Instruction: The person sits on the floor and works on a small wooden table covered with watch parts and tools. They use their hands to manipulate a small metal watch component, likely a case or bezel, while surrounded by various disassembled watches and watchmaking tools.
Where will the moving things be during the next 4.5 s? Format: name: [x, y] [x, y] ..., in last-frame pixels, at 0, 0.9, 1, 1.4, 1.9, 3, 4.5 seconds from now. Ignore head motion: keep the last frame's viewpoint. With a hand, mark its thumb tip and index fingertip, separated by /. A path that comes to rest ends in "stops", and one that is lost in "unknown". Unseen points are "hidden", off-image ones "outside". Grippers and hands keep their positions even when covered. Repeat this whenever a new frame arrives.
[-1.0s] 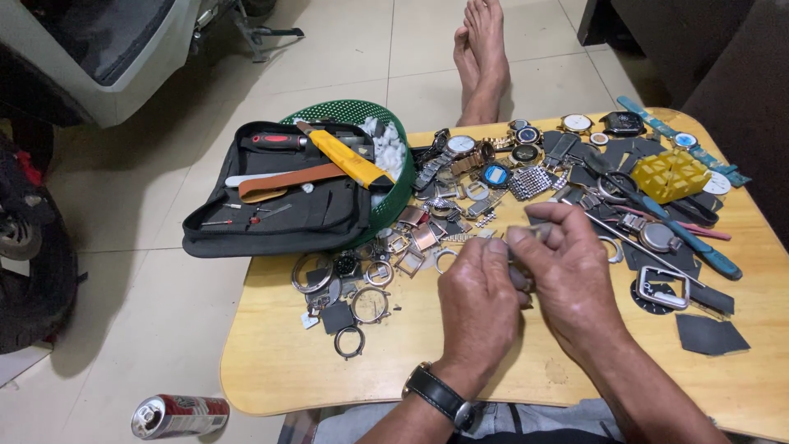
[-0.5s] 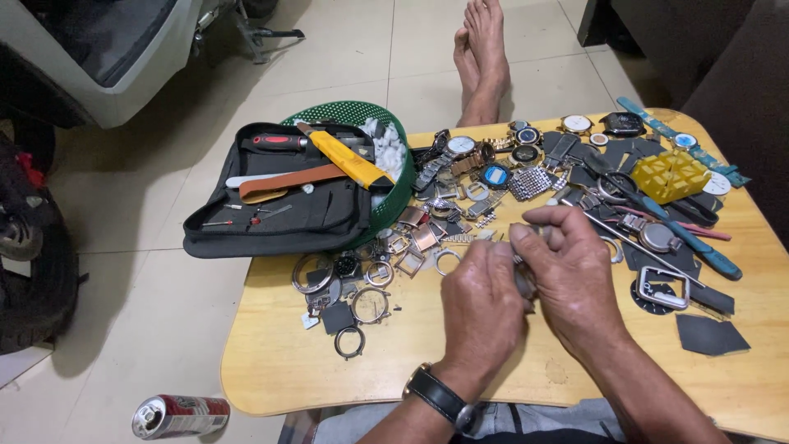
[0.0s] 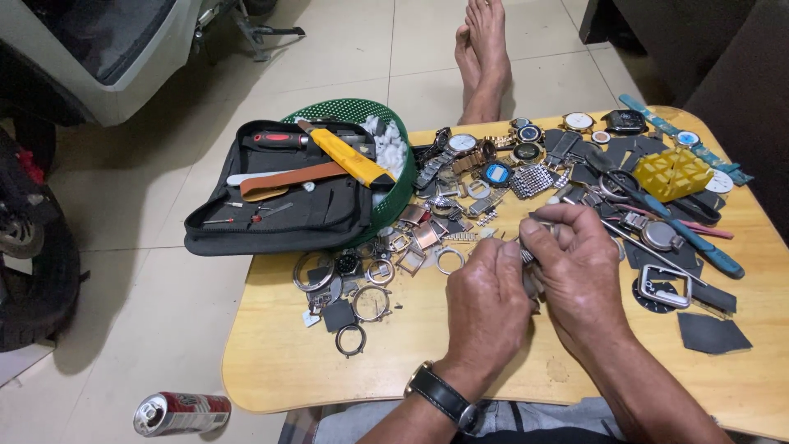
small dark gray sandpaper piece: [546, 229] [544, 229] [533, 235] [522, 243] [521, 245] [534, 235] [538, 238]
left hand: [515, 248]/[522, 267] [504, 240]/[515, 264] [497, 237]/[507, 263] [508, 243]/[519, 264] [509, 244]/[519, 264] [500, 238]/[509, 265] [499, 241]/[508, 262]
right hand: [528, 229]/[536, 213] [527, 230]/[533, 215] [518, 242]/[524, 217] [525, 231]/[537, 223] [523, 231]/[542, 230] [520, 240]/[525, 220] [515, 237]/[517, 229]

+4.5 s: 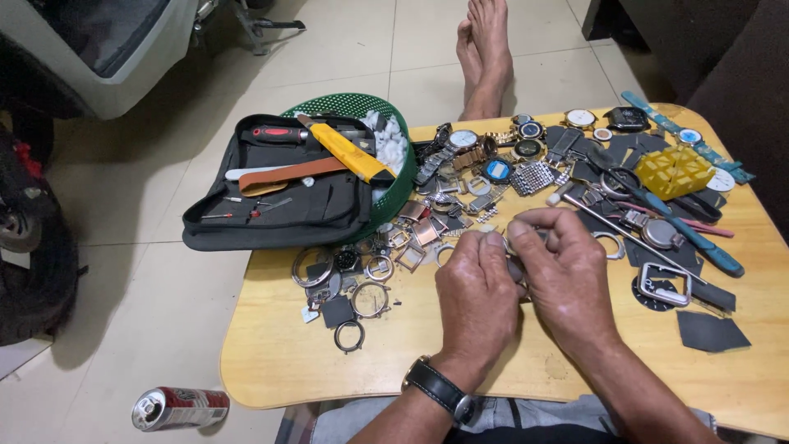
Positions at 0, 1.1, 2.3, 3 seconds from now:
right hand: [513, 234]/[515, 225] [514, 229]/[515, 222] [518, 238]/[529, 211] [521, 239]/[527, 214]

